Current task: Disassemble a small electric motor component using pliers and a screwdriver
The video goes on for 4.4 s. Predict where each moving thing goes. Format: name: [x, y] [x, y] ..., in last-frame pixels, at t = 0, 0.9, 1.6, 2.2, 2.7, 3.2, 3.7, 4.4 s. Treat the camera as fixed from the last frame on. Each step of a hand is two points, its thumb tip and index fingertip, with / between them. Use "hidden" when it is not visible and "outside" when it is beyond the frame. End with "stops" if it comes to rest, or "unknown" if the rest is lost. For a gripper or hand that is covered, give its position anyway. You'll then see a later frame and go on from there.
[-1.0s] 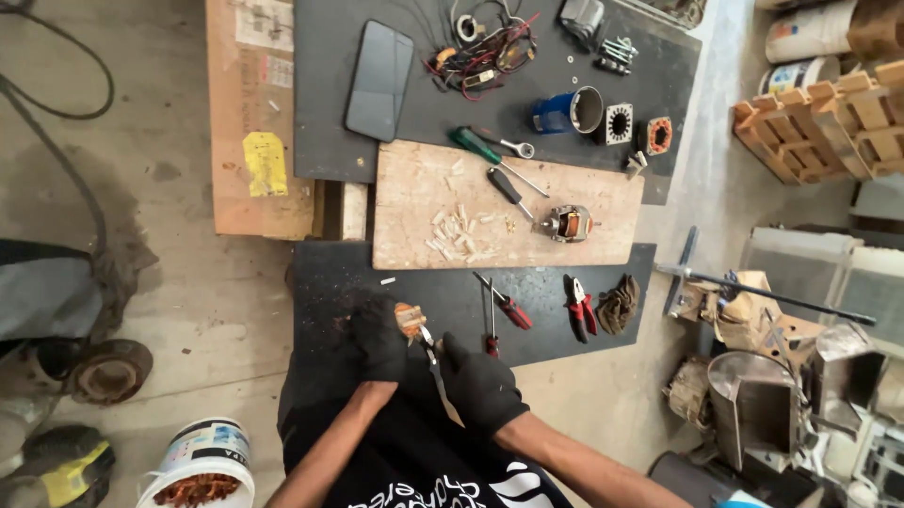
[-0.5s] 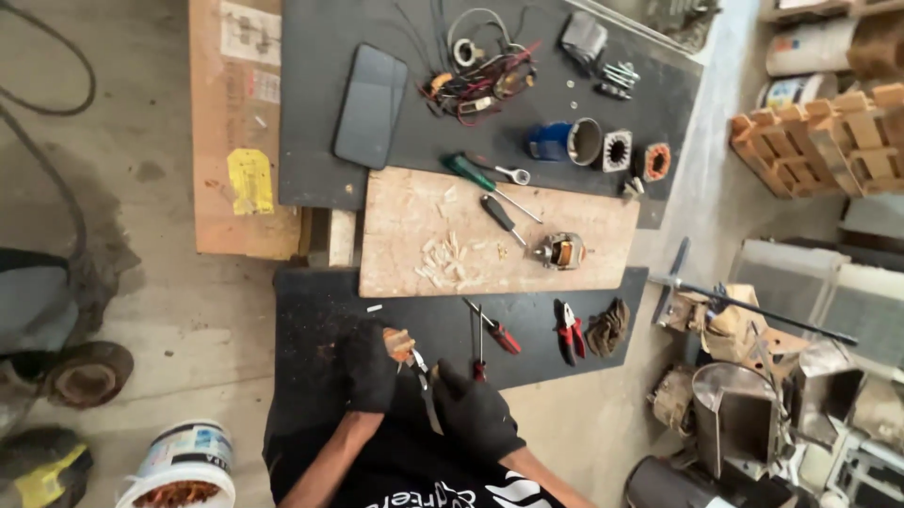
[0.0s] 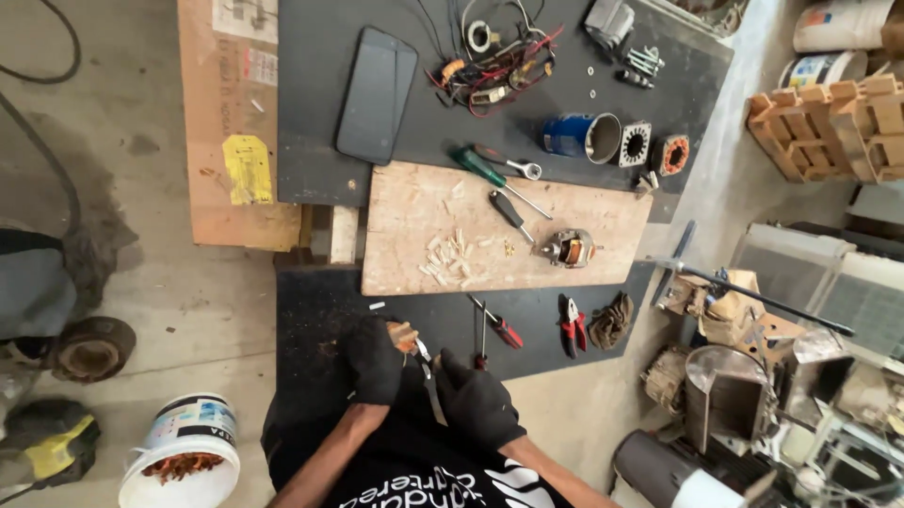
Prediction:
small copper-wound motor stator: [401, 337] [415, 418] [399, 401] [415, 435] [415, 435] [419, 441] [411, 388] [421, 426]
dark-handled cutting pliers: [431, 375] [422, 414] [453, 379] [454, 359] [454, 359] [471, 416] [463, 400] [448, 375]
left hand: [402, 333]/[395, 328] [413, 355]/[393, 339] [371, 330]/[344, 322] [379, 352]/[355, 341] [403, 418]/[389, 416] [413, 405]/[392, 370] [394, 382]/[398, 343] [418, 378]/[397, 353]
right hand: [437, 369]/[442, 352] [426, 430]/[437, 396] [460, 395]/[468, 372] [448, 370]/[459, 348] [428, 364]/[458, 335] [480, 431]/[467, 423] [469, 396]/[463, 382] [459, 370]/[459, 364]

